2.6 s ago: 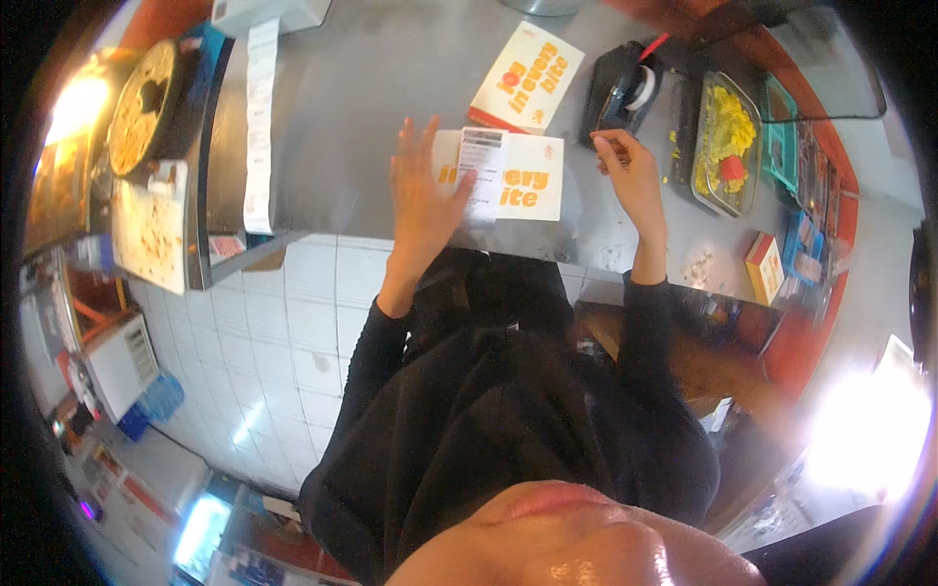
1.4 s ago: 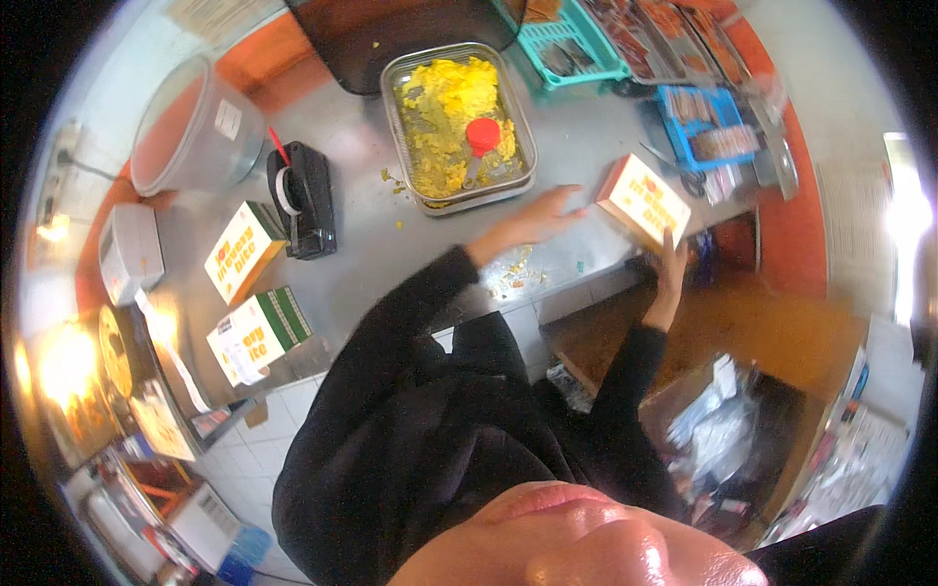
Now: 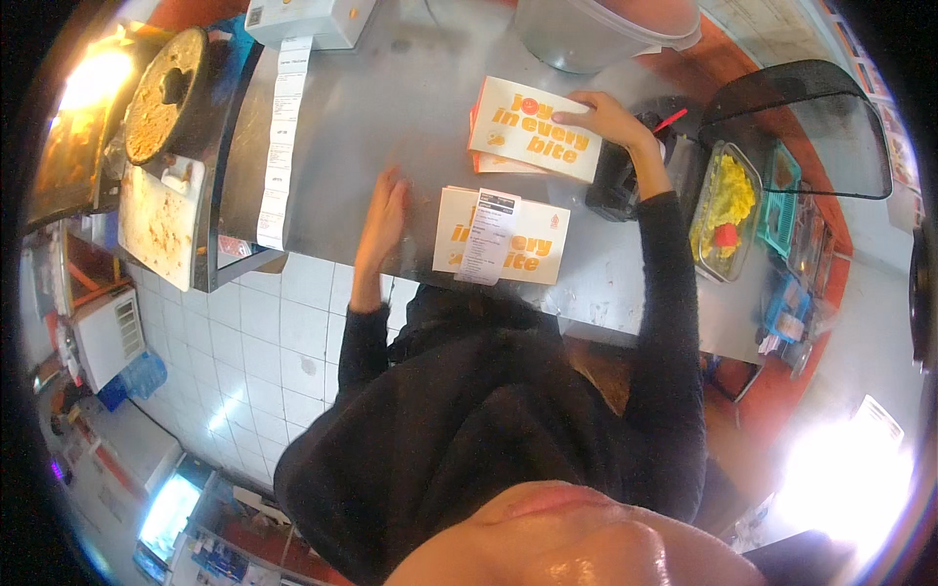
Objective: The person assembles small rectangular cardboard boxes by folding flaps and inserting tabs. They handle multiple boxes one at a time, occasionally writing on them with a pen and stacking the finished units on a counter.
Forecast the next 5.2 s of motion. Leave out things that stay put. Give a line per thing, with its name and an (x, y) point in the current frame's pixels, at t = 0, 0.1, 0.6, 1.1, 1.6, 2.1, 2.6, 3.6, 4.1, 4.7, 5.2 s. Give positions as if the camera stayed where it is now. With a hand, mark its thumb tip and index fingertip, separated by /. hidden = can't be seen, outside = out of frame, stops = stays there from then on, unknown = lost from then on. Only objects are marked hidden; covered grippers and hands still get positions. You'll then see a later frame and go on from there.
printed food box with receipt taped on: (501, 236) (501, 236) (465, 258) (445, 285) (413, 275) (495, 312) (681, 425) (692, 463) stops
closed 'joy in every bite' food box: (506, 160) (506, 160) (514, 195) (521, 229) (525, 258) (622, 362) (691, 459) hidden hidden hidden hidden
closed 'joy in every bite' food box: (536, 130) (524, 140) (527, 206) (526, 303) (521, 322) (594, 409) (666, 467) (673, 491) (665, 484) stops
black mesh food cover: (799, 129) (799, 129) (799, 129) (799, 129) (799, 129) (799, 129) (799, 129) (799, 129) (798, 148) (629, 54) (629, 54)
left hand: (408, 192)/(411, 176) (400, 250)/(408, 236) (453, 269)/(455, 255) (416, 277)/(420, 270) (398, 279)/(402, 277) (481, 315)/(470, 307) (686, 411)/(678, 403) (708, 439)/(704, 427) (845, 231)/(862, 222) (809, 294)/(824, 304) (659, 349)/(676, 355)
right hand: (552, 121)/(559, 110) (552, 139)/(557, 122) (516, 177)/(515, 173) (537, 287)/(535, 272) (518, 322)/(545, 288) (601, 416)/(611, 385) (675, 478)/(671, 472) (679, 497)/(679, 504) (686, 373)/(692, 367) (645, 364)/(649, 356) (590, 440)/(598, 439)

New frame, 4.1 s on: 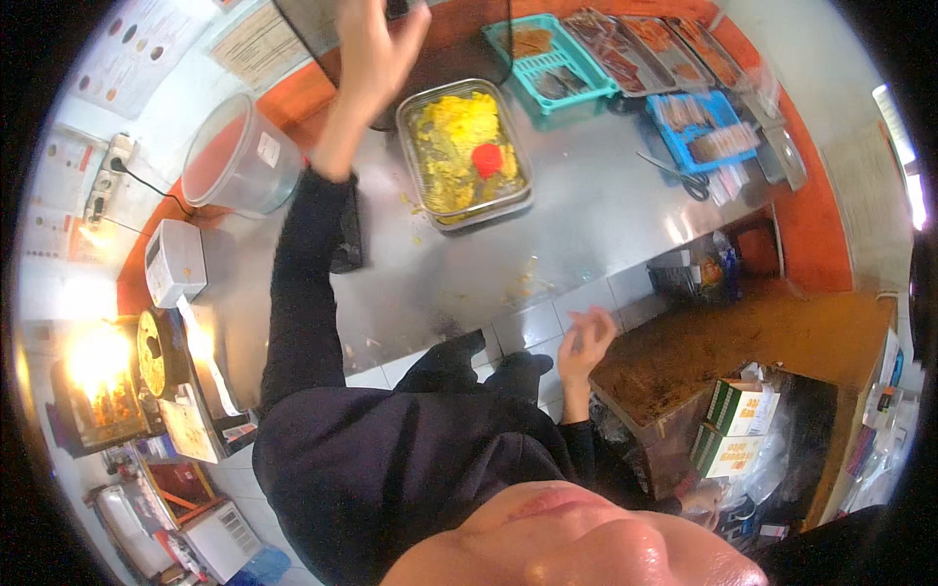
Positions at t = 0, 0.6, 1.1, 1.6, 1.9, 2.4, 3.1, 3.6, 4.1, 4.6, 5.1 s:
black mesh food cover: (410, 37) (452, 86) (452, 86) hidden hidden hidden hidden hidden hidden hidden hidden
left hand: (432, 17)/outside (438, 123)/(483, 92) (518, 326)/(541, 318) (490, 573)/(500, 578) (508, 574)/(514, 576) outside outside outside outside stops
right hand: (583, 326)/(578, 315) (512, 352)/(503, 343) (527, 461)/(529, 456) outside outside (415, 534)/(412, 528) outside outside outside (639, 585)/(646, 579) (652, 575)/(661, 566)

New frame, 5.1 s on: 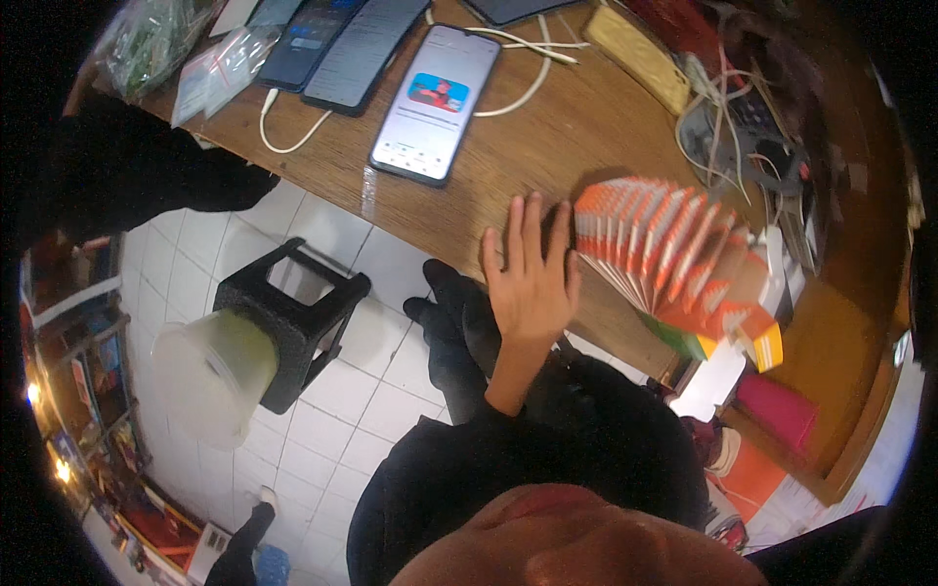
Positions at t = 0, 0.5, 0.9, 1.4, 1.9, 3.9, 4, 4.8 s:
yellow, green and orange folding carton: (764, 343) (764, 343) (764, 343) (764, 343) (762, 338) (383, 366) (385, 367) (250, 435)
left hand: (574, 253)/(564, 206) (550, 320)/(499, 310) (530, 442)/(519, 433) (540, 462)/(538, 451) (549, 462)/(552, 448) (362, 389)/(357, 382) (365, 389)/(361, 382) (332, 451)/(276, 457)
right hand: (517, 287)/(520, 255) (489, 370)/(477, 335) (549, 399)/(544, 395) (560, 429)/(559, 426) (760, 347)/(794, 344) outside outside (299, 497)/(279, 485)

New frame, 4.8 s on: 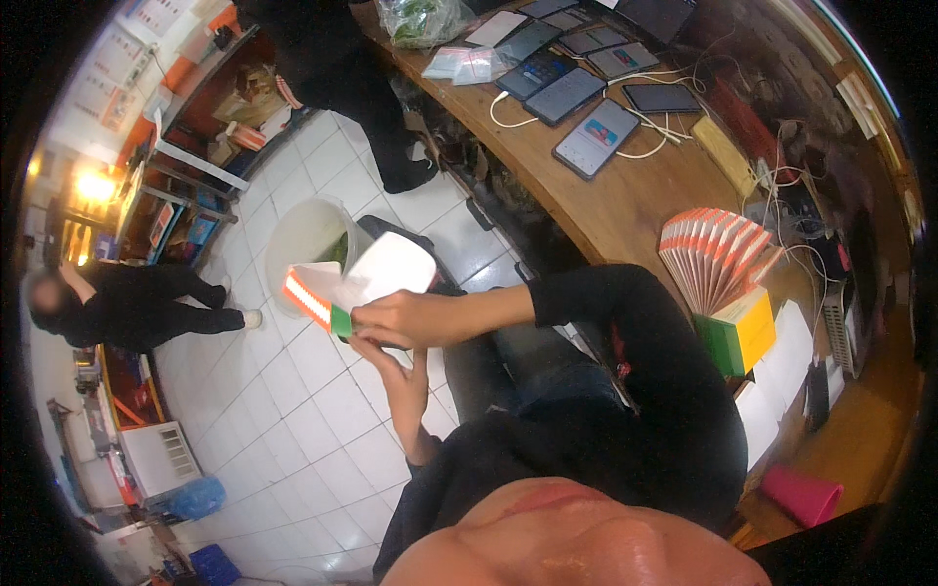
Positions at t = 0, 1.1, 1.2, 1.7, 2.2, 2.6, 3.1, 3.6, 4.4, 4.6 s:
yellow, green and orange folding carton: (356, 287) (428, 321) (428, 319) (432, 317) (412, 316) (425, 315) (426, 284) (435, 279) (447, 295) (469, 295)
left hand: (412, 341)/(357, 324) (421, 324)/(404, 321) (425, 322)/(408, 318) (427, 322)/(408, 320) (385, 323)/(389, 322) (393, 327)/(376, 314) (395, 303)/(399, 300) (387, 299)/(396, 300) (404, 290)/(380, 287) (414, 289)/(404, 274)
right hand: (368, 343)/(357, 325) (652, 28)/(654, 29) (644, 30)/(646, 31) (625, 7)/(623, 4) (417, 319)/(401, 307) (414, 305)/(414, 296) (404, 286)/(401, 277) (406, 306)/(404, 294) (414, 302)/(406, 303) (424, 304)/(421, 304)

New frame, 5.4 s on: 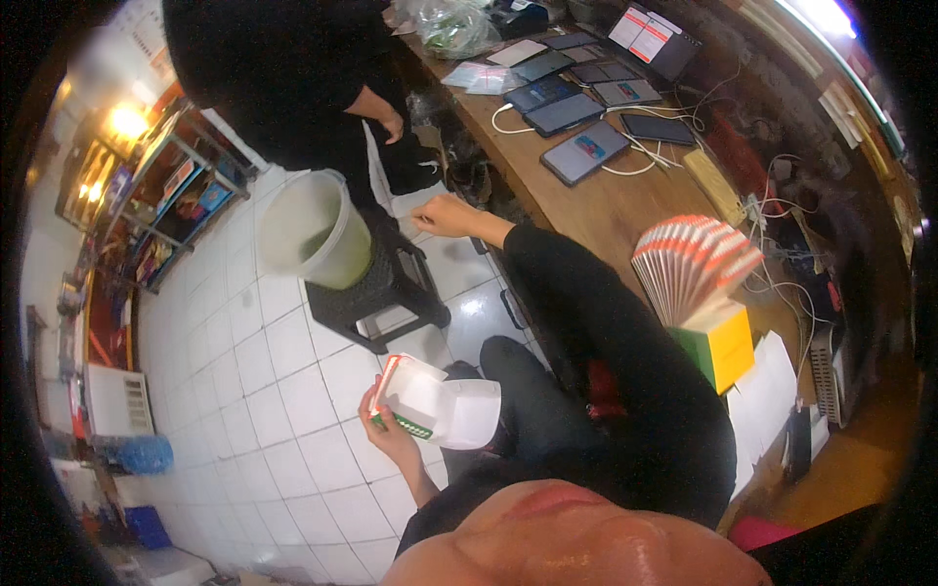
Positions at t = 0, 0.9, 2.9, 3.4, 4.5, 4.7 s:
yellow, green and orange folding carton: (434, 406) (455, 461) (717, 350) stops
stack of flat white box blanks: (761, 403) (761, 403) (747, 426) (752, 498) (485, 421) (484, 421)
left hand: (381, 403)/(372, 389) (381, 453)/(320, 455) (692, 465)/(718, 470) (693, 534)/(708, 548) (409, 435)/(412, 426) (394, 440)/(396, 429)
right hand: (414, 224)/(421, 220) (448, 431)/(456, 421) (793, 469)/(798, 458) (767, 479)/(755, 459) (541, 350)/(521, 357) (530, 360)/(526, 358)

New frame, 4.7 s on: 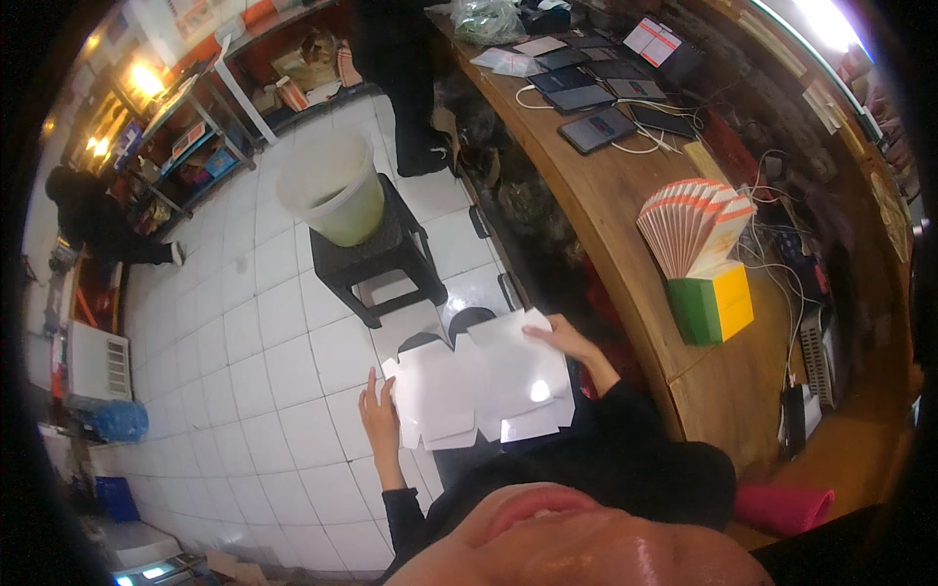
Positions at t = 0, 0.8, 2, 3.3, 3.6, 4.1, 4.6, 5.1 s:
yellow, green and orange folding carton: hidden (367, 310) (412, 438) (437, 268) (435, 299) (442, 290) stops
left hand: (388, 397)/(392, 384) (442, 362)/(436, 339) (426, 383)/(419, 372) (437, 292)/(431, 290) (449, 299)/(442, 297) stops
right hand: (533, 320)/(527, 321) (468, 404)/(448, 350) (473, 382)/(465, 373) (588, 71)/(576, 72) (652, 118)/(649, 107) (642, 122)/(642, 111) (642, 120)/(639, 107) (656, 120)/(648, 114)

